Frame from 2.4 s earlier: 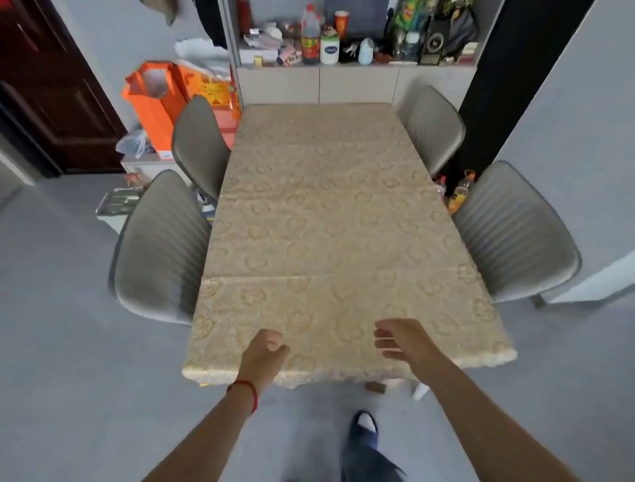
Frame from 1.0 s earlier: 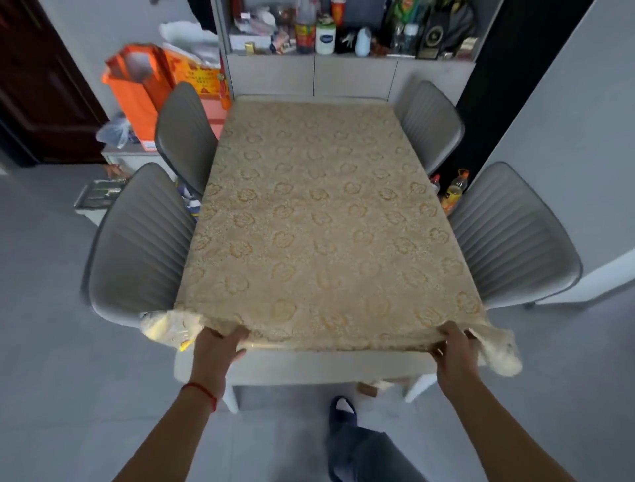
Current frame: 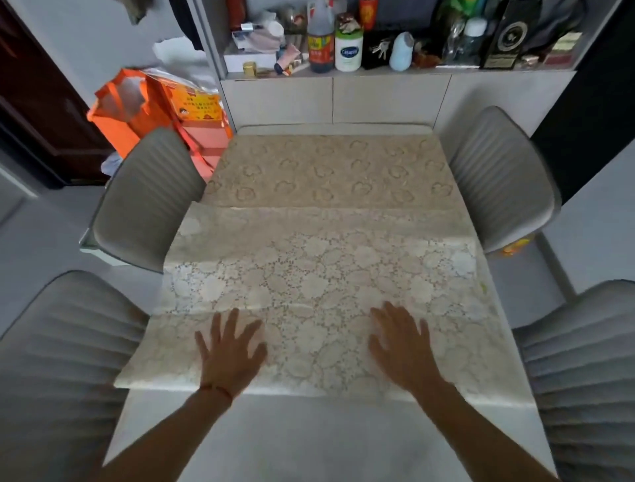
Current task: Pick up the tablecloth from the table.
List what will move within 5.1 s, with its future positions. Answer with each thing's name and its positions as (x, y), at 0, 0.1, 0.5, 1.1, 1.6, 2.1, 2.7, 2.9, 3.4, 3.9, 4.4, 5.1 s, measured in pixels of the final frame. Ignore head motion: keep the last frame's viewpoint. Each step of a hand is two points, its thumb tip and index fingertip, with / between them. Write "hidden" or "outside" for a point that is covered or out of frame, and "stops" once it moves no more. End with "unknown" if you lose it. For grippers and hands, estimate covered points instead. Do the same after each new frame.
beige floral lace tablecloth: (322, 268) (324, 271) (319, 307) (310, 365) (292, 437) (299, 440) (317, 370) (315, 370) (316, 345) (320, 275) (341, 281) (358, 289)
left hand: (263, 342)/(256, 315) (272, 375)/(263, 340) (269, 442)/(258, 396) outside outside (221, 427)/(225, 403) (247, 370)/(244, 357) (247, 369)/(248, 348) (236, 302)/(232, 298) (273, 202)/(263, 178) (327, 241)/(319, 224) (390, 236)/(368, 207)
right hand: (370, 336)/(375, 309) (363, 373)/(372, 336) (376, 440)/(392, 391) outside outside (387, 437)/(385, 413) (394, 353)/(398, 343) (393, 354)/(399, 349) (391, 274)/(401, 277) (381, 216)/(386, 193) (407, 236)/(424, 227) (423, 252)/(429, 244)

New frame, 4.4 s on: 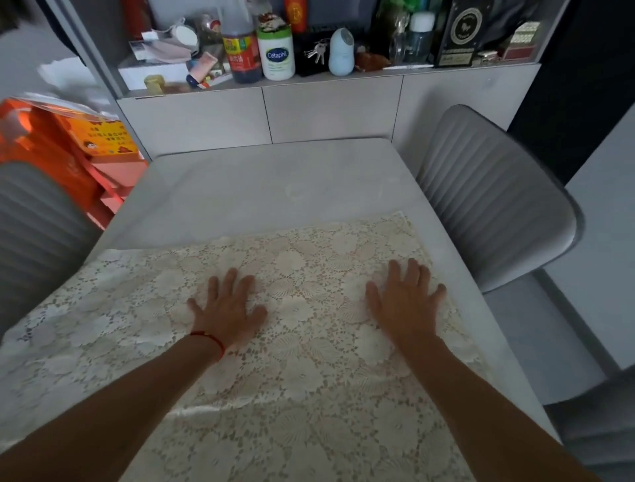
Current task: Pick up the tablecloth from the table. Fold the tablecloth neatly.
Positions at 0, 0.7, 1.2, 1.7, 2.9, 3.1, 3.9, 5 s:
beige floral lace tablecloth: (288, 363) (314, 372) (301, 438) hidden hidden hidden hidden hidden
left hand: (262, 303)/(252, 278) (351, 286)/(319, 246) (325, 318)/(302, 301) unknown
right hand: (374, 284)/(396, 267) (399, 306)/(406, 292) (425, 355)/(419, 339) unknown

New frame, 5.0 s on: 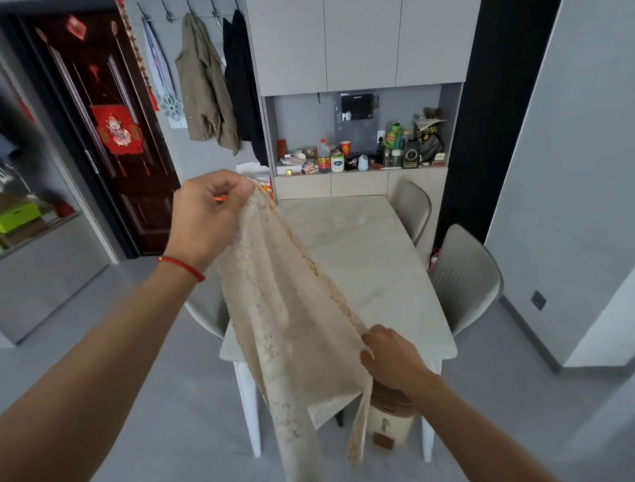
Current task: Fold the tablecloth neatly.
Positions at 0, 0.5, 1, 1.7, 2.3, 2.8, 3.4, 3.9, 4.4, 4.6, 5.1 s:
beige floral lace tablecloth: (293, 333) (240, 324) (181, 335) (134, 376) (220, 397) (250, 368) (272, 348) (274, 335) (291, 292) (292, 295) (310, 292)
left hand: (249, 180)/(254, 188) (200, 141)/(205, 155) (86, 121)/(95, 138) outside/(15, 173) outside (50, 322)/(48, 322) (65, 278)/(70, 280) (53, 247)/(64, 257) outside (273, 139)/(268, 137) (305, 131)/(314, 125)
right hand: (365, 347)/(365, 344) (334, 380)/(330, 363) (261, 398)/(274, 372) (328, 436)/(312, 409) (403, 316)/(403, 322) (431, 258)/(423, 258) (431, 246)/(438, 248) (454, 201)/(450, 216) (400, 93)/(385, 106) (318, 126)/(307, 137) (310, 131)/(311, 129)

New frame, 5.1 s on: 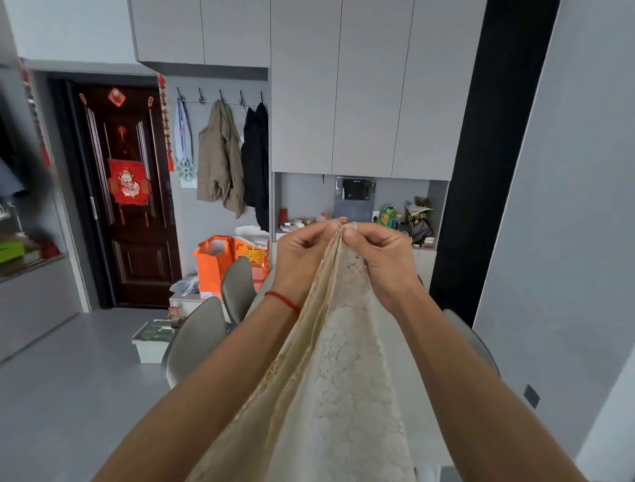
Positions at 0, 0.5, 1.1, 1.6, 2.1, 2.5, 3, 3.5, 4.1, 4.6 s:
beige floral lace tablecloth: (327, 388) (342, 381) (369, 394) (347, 373) (293, 357) (262, 371) (281, 390) (302, 397) (289, 405) (288, 403)
left hand: (335, 231)/(342, 226) (337, 228)/(345, 222) (346, 240)/(343, 242) (316, 221)/(313, 227) (268, 203)/(264, 207) (237, 203)/(233, 207) (184, 237)/(175, 242) (195, 272)/(189, 269) (209, 268)/(204, 270) (232, 273)/(228, 285)
right hand: (342, 234)/(339, 229) (339, 233)/(340, 229) (338, 235)/(355, 239) (374, 249)/(355, 265) (391, 340)/(403, 322) (363, 350)/(366, 336) (371, 274)/(387, 287) (380, 255)/(386, 250) (364, 277)/(386, 281) (371, 291)/(372, 271)

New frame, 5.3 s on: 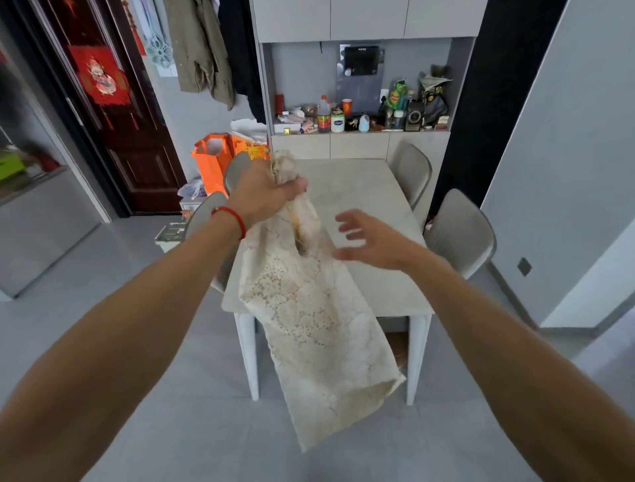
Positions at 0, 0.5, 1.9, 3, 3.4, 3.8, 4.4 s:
beige floral lace tablecloth: (313, 313) (319, 335) (249, 350) (268, 327) (265, 330) (269, 332) (276, 344)
left hand: (301, 185)/(295, 190) (346, 310)/(307, 277) (260, 295)/(238, 294) (216, 295)/(202, 303) (218, 290)/(204, 295) (220, 298)/(208, 301) (279, 307)/(261, 302)
right hand: (330, 257)/(336, 222) (342, 291)/(343, 297) (358, 364)/(359, 367) (397, 311)/(400, 296) (387, 320)/(384, 323) (400, 317)/(388, 314) (325, 290)/(330, 267)

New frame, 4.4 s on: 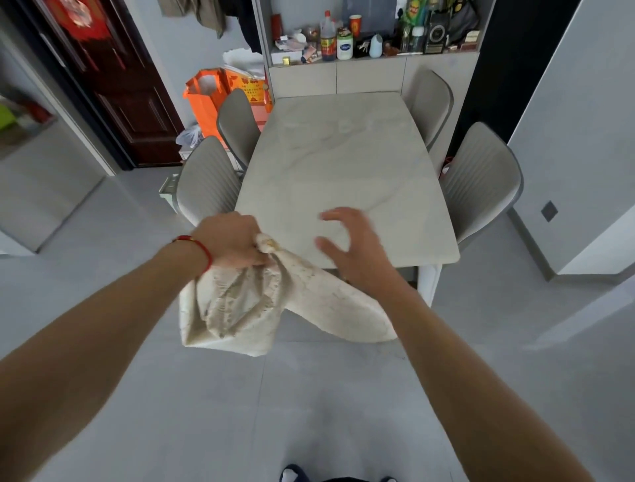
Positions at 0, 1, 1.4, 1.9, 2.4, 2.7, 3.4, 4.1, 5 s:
beige floral lace tablecloth: (268, 298) (302, 286) (286, 249) (305, 213) (321, 247) (323, 199) (324, 288) (332, 310) (332, 271)
left hand: (270, 260)/(250, 255) (313, 185)/(282, 205) (217, 117)/(217, 157) (215, 144)/(209, 132) (255, 194)/(249, 186) (247, 164)/(250, 166) (247, 213)/(257, 223) (256, 270)/(260, 265) (244, 228)/(243, 210)
right hand: (320, 240)/(325, 214) (309, 214)/(306, 195) (360, 162)/(372, 187) (386, 79)/(380, 95) (387, 167)/(392, 169) (393, 140)/(399, 131) (400, 204)/(396, 212) (410, 256)/(407, 253) (415, 216)/(413, 200)

